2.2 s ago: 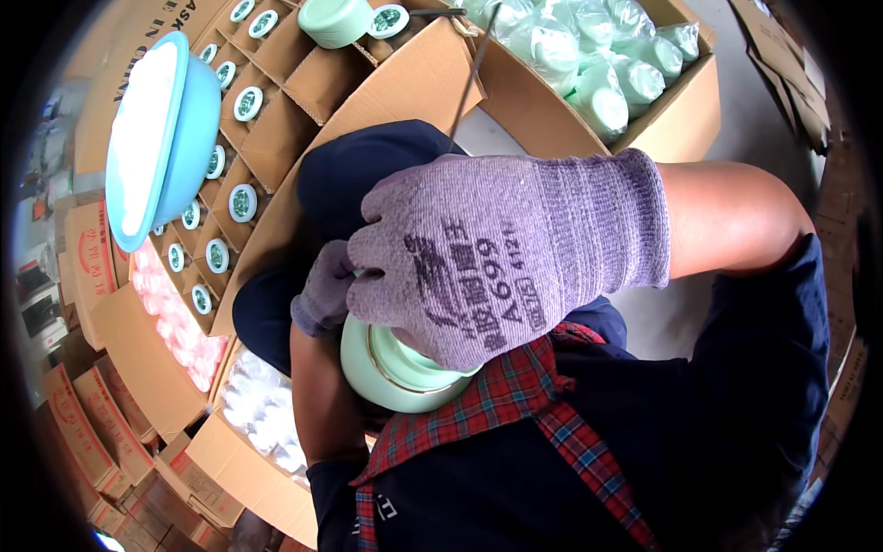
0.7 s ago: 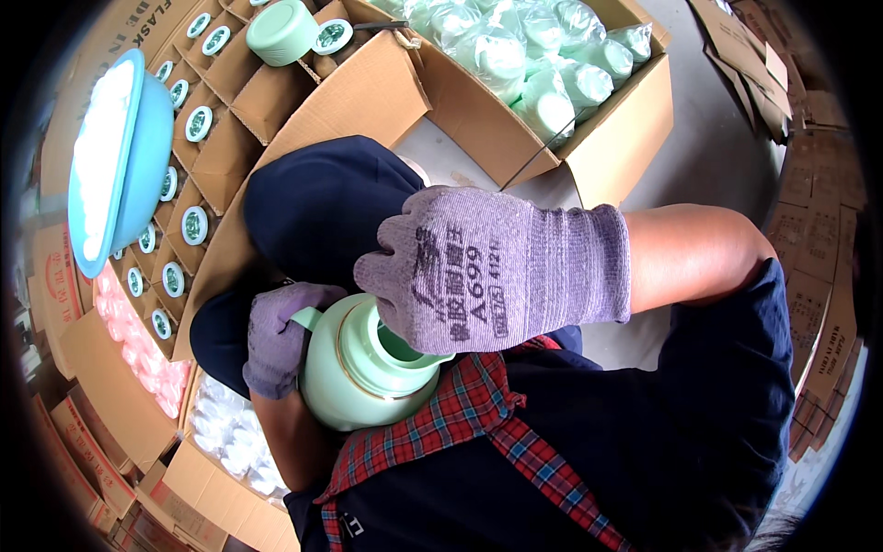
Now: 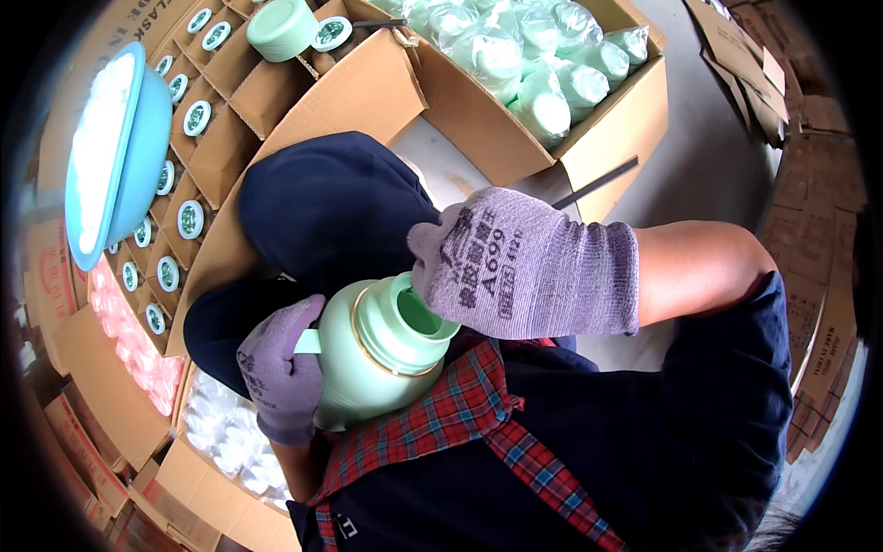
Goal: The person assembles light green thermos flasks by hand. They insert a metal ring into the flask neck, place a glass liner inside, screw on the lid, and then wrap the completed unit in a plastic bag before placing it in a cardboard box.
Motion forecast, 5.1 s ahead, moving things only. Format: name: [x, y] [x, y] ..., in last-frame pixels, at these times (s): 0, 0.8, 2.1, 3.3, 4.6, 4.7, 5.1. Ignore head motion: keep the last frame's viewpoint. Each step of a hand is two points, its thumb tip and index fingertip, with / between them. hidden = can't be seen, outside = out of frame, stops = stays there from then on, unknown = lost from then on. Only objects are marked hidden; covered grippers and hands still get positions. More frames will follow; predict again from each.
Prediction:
light green thermos flask body: [373, 352] [367, 346] [370, 342] [375, 344] [231, 271] [209, 263] [322, 260]
thin dark metal strip tool: [573, 197] [634, 238] [558, 208] [417, 293] [101, 155] stops
round green base cap with black centre: hidden hidden hidden hidden [266, 250] [232, 231] [256, 217]
left hand: [303, 337]/[315, 301] [352, 398]/[321, 339] [305, 386]/[286, 351] [316, 394]/[296, 358] [221, 359]/[209, 340] [234, 326]/[219, 305] [389, 358]/[390, 324]
right hand: [457, 287]/[448, 266] [488, 316]/[473, 296] [424, 296]/[402, 276] [448, 297]/[449, 268] [150, 158]/[121, 149] [206, 234]/[178, 174] [225, 281]/[205, 240]

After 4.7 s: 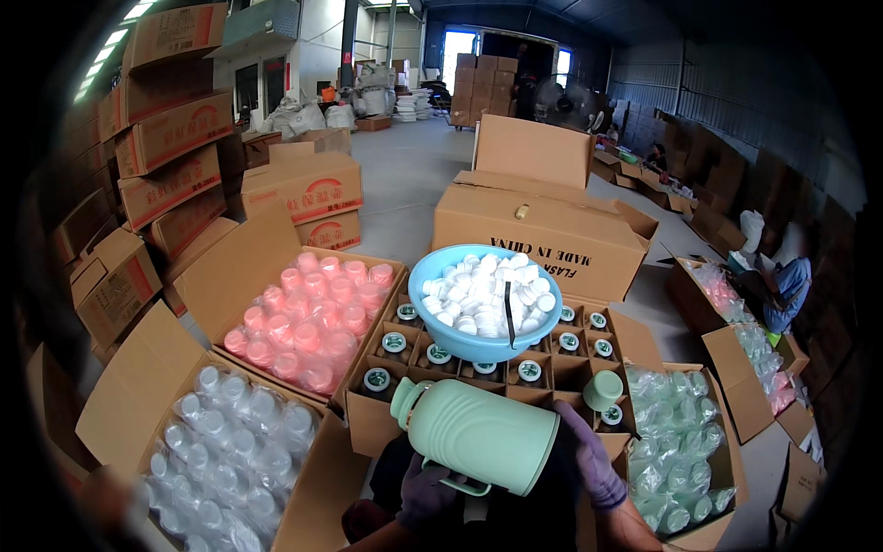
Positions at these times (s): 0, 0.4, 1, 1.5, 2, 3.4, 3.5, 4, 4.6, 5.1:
light green thermos flask body: [480, 436] [515, 502] [505, 516] [487, 520] [511, 500] [511, 490] stops
round green base cap with black centre: [546, 453] [546, 458] [546, 475] [534, 467] [522, 458] [513, 376] [514, 375] [471, 372] [436, 378] [442, 379]
left hand: [447, 468]/[453, 451] outside [460, 498]/[470, 461] [464, 458]/[473, 436] [460, 438]/[462, 416] [511, 406]/[503, 365] [513, 407]/[503, 364] [460, 394]/[449, 363] [425, 396]/[401, 361] [586, 392]/[557, 301]
right hand: [575, 450]/[560, 411] [520, 461]/[520, 436] [554, 476]/[566, 445] [464, 450]/[471, 442] [550, 478]/[545, 448] [531, 393]/[547, 355] [524, 393]/[536, 360] [540, 351]/[521, 372] [593, 345]/[600, 331] [585, 380]/[619, 300]

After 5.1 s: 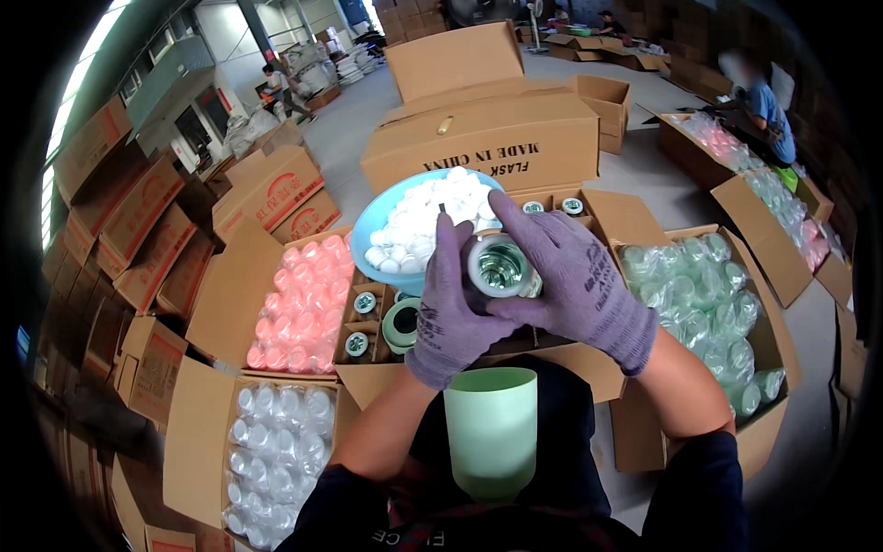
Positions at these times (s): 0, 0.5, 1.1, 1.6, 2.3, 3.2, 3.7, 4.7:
light green thermos flask body: [491, 431] [491, 431] [531, 480] [582, 468] [548, 426] [486, 428] stops
round green base cap with black centre: [407, 323] [407, 323] [407, 323] [407, 323] [407, 323] [443, 330] [490, 383] [490, 383]
silvery glass liner: [502, 268] [552, 305] [607, 444] [537, 474] hidden [486, 405] hidden hidden
left hand: [527, 312]/[445, 219] [438, 378]/[403, 314] [448, 525]/[429, 448] [548, 516]/[533, 431] [510, 480]/[461, 408] [426, 343]/[410, 311] [452, 420]/[476, 380] [440, 381]/[452, 364]
right hand: [507, 303]/[504, 195] [602, 298]/[578, 282] [619, 454]/[619, 419] [634, 450]/[613, 433] [667, 404]/[632, 385] [454, 358]/[432, 313] [537, 372]/[531, 344] [526, 499]/[480, 448]

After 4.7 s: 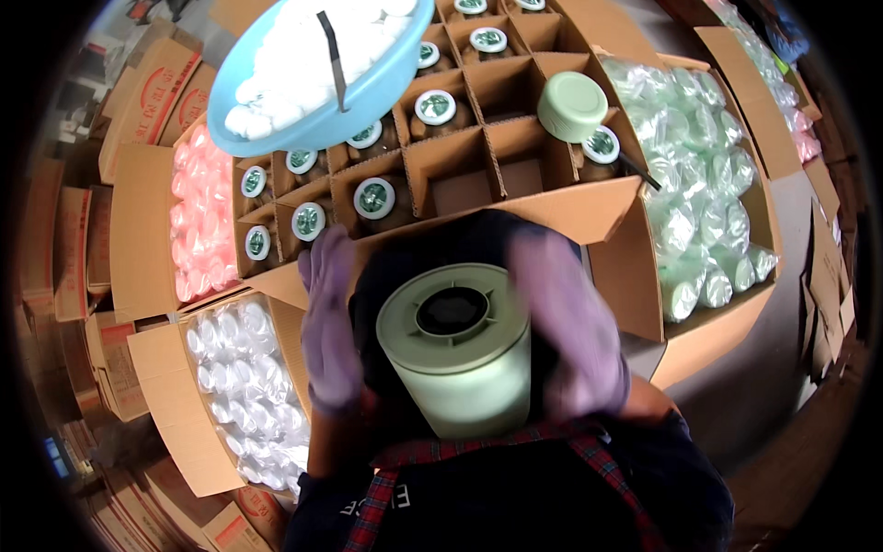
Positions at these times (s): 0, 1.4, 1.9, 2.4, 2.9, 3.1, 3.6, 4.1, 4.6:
light green thermos flask body: [466, 384] [475, 439] [493, 426] [475, 423] [468, 442] [470, 449] [503, 420] [449, 353] [462, 338]
round green base cap with black centre: [453, 316] [483, 484] [553, 426] [525, 416] [530, 457] [533, 458] [537, 390] [428, 290] hidden
small wood and metal tightening tool: [639, 171] [639, 171] [639, 171] [613, 278] [558, 407] [531, 453] [586, 339] [626, 151] hidden
left hand: [371, 285]/[386, 244] [449, 333]/[473, 298] [460, 412]/[452, 377] [455, 363]/[480, 345] [505, 374]/[530, 373] [485, 386]/[496, 377] [463, 417]/[439, 371] [387, 405]/[389, 383] [424, 380]/[417, 359]
right hand: [538, 524]/[457, 438] [496, 456]/[467, 444] [550, 395]/[572, 367] [658, 315]/[659, 289] [570, 487]/[562, 479] [556, 476]/[561, 451] [641, 365]/[646, 335] [625, 143]/[644, 135] [405, 13]/outside

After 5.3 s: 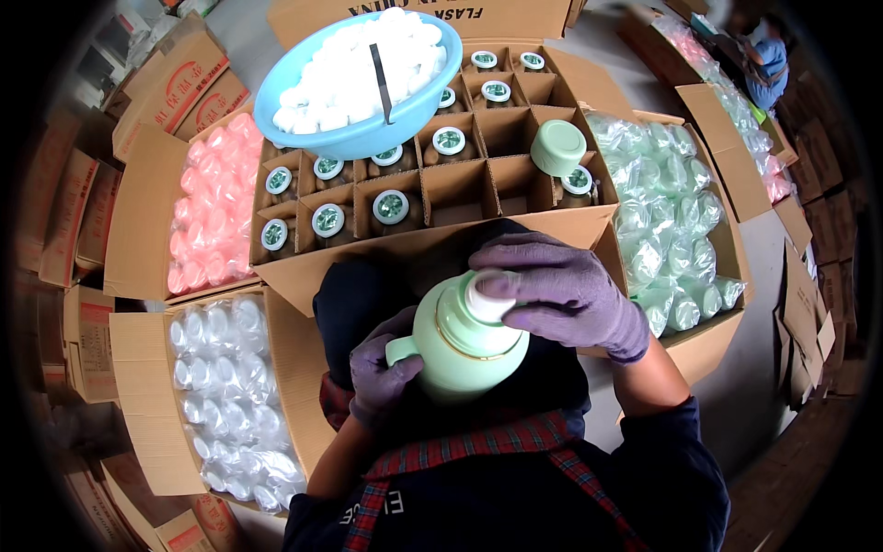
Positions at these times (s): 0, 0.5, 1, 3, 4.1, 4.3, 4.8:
light green thermos flask body: [466, 342] [462, 336] [457, 374] [468, 313] stops
light green cup lid: [557, 148] [557, 148] [487, 309] [453, 248] [464, 248] [461, 241] [461, 241]
left hand: [418, 361]/[419, 345] [410, 357]/[400, 335] [405, 377]/[382, 346] [432, 253]/[446, 225] [457, 270]/[464, 211] [405, 229]/[397, 174] [512, 355]/[545, 321]
right hand: [513, 336]/[486, 285] [523, 321]/[489, 269] [504, 357]/[452, 271] [541, 183]/[544, 185] [557, 186]/[563, 178] [599, 186]/[604, 185] [602, 135]/[602, 125]

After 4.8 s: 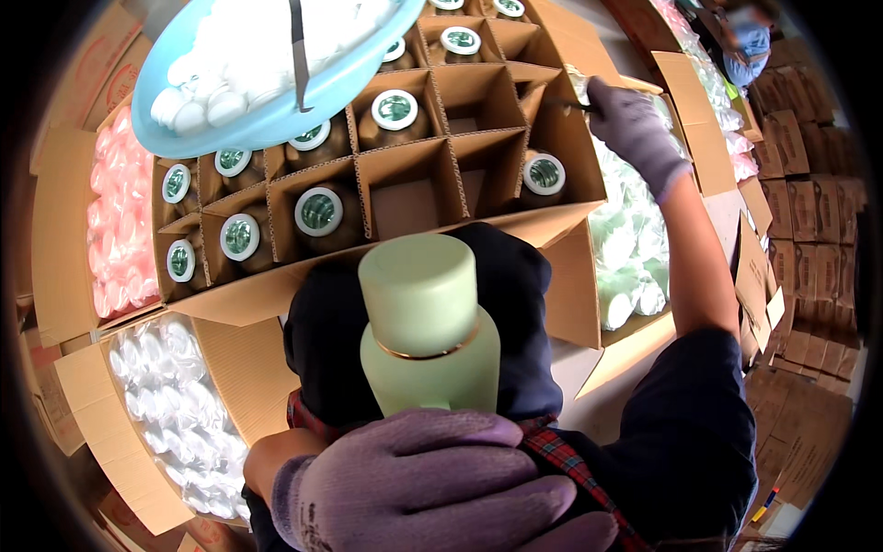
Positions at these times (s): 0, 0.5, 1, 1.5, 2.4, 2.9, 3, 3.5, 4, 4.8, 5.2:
light green thermos flask body: [430, 373] [430, 373] [452, 431] [447, 425] [438, 364] [446, 422] [428, 415] [435, 417] stops
light green cup lid: [419, 293] [419, 293] [452, 366] [629, 400] [444, 312] [438, 345] [400, 325] [406, 337] stops
small wood and metal tightening tool: [577, 106] [589, 197] stops
clear plastic bag: hidden hidden hidden hidden hidden [683, 259] [683, 259] [678, 239] [567, 137] [386, 241] [420, 425]
left hand: [527, 520]/[577, 515] [506, 499]/[514, 478] [441, 462]/[411, 444] [410, 436]/[410, 381] [519, 457]/[528, 434] [392, 443]/[382, 410] [324, 417]/[305, 373] [198, 377]/[176, 352] [485, 148]/[404, 23] [268, 287]/[258, 225] [363, 453]/[337, 430]
right hand: [593, 112]/[595, 100] [600, 216]/[611, 204] [465, 408]/[455, 338] [700, 467]/[746, 398] [548, 280]/[526, 255] [589, 329]/[598, 328] [572, 332]/[582, 333] [679, 224]/[678, 228] [718, 40]/outside [492, 211]/[478, 176] [496, 418]/[496, 386]

